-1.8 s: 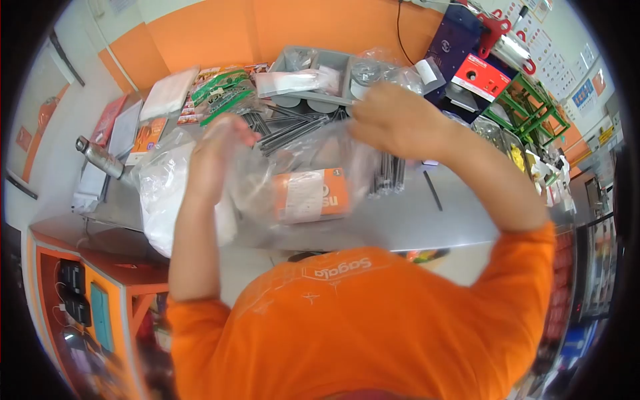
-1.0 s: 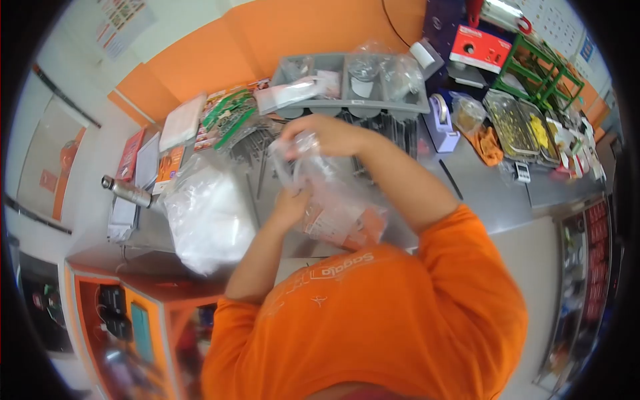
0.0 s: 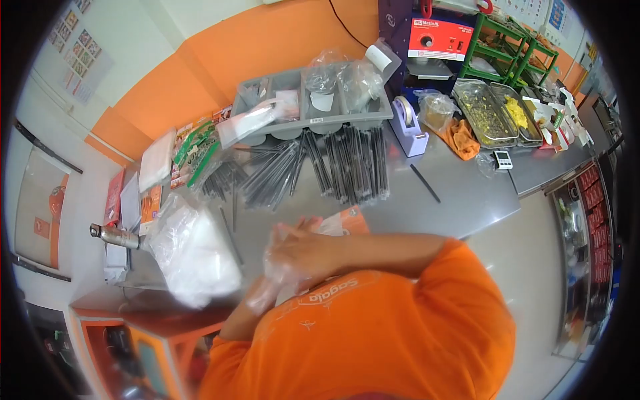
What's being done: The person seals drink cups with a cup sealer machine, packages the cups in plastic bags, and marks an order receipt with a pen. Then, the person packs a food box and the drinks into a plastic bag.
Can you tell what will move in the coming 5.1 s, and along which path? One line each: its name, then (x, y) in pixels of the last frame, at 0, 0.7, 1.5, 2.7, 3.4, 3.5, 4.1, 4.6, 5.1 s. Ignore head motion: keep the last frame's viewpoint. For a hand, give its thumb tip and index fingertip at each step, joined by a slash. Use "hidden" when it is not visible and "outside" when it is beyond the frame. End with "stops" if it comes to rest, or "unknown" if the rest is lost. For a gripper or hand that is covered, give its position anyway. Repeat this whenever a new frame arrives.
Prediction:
clear plastic bag with orange food box: (305, 245) (300, 251) (282, 241) (289, 237) (296, 244) (293, 241) (297, 234) (280, 220) (276, 221)
left hand: (322, 254)/(316, 229) (300, 253)/(295, 243) (283, 246)/(281, 238) (288, 234)/(284, 236) (272, 232)/(272, 210) (268, 233)/(269, 214) (275, 239)/(274, 233) (281, 222)/(279, 220) (279, 223)/(277, 221)
right hand: (292, 285)/(272, 263) (301, 252)/(289, 230) (364, 97)/(363, 93) (356, 101)/(356, 99) (290, 211)/(290, 207) (282, 224)/(280, 220) (291, 234)/(285, 224) (287, 252)/(275, 243) (280, 252)/(275, 248)

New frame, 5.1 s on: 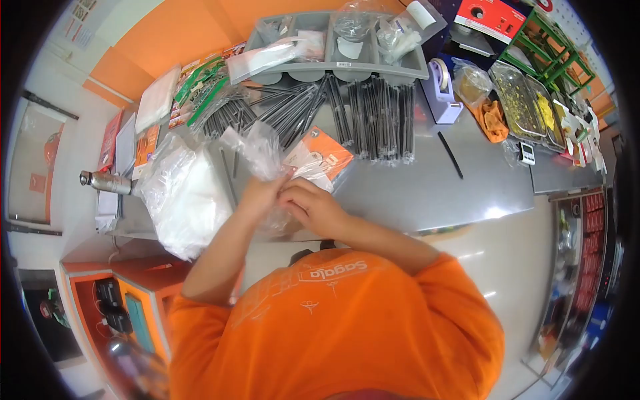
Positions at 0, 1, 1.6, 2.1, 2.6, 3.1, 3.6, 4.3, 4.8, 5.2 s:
clear plastic bag with orange food box: (285, 170) (288, 174) (290, 177) (289, 184) (294, 179) (296, 180) (284, 163) stops
empty clear plastic bag: hidden hidden hidden hidden hidden hidden (184, 193) (170, 206) (127, 168) (132, 181)
left hand: (290, 173)/(287, 170) (289, 176)/(291, 172) (290, 178)/(294, 174) (292, 195)/(294, 187) (276, 185)/(279, 172) (255, 195)/(263, 159) (182, 192)/(178, 187) (148, 197)/(142, 190) (172, 196)/(156, 192) (118, 204)/(131, 185)
right hand: (289, 208)/(284, 202) (296, 184)/(294, 182) (303, 183)/(315, 182) (303, 185)/(304, 180) (298, 189)/(299, 190) (279, 233)/(266, 220) (280, 236)/(275, 232) (155, 187)/(152, 182) (140, 139)/(138, 145) (163, 151)/(159, 158)

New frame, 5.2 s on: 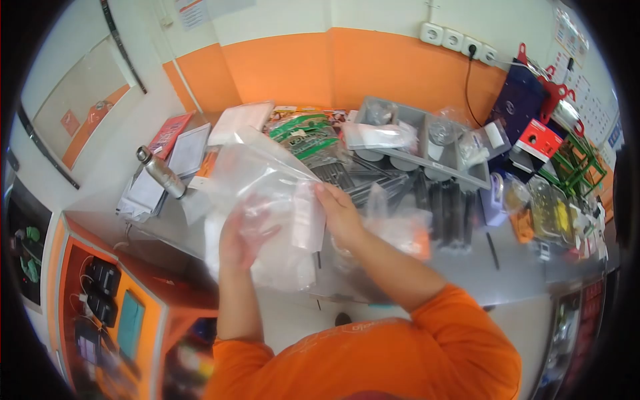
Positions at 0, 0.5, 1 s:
empty clear plastic bag: (265, 195) (473, 301) (541, 356)
left hand: (237, 209)/(253, 197) (467, 319)/(468, 302) (535, 313)/(535, 299)
right hand: (321, 184)/(305, 187) (480, 335)/(493, 301) (553, 363)/(549, 360)

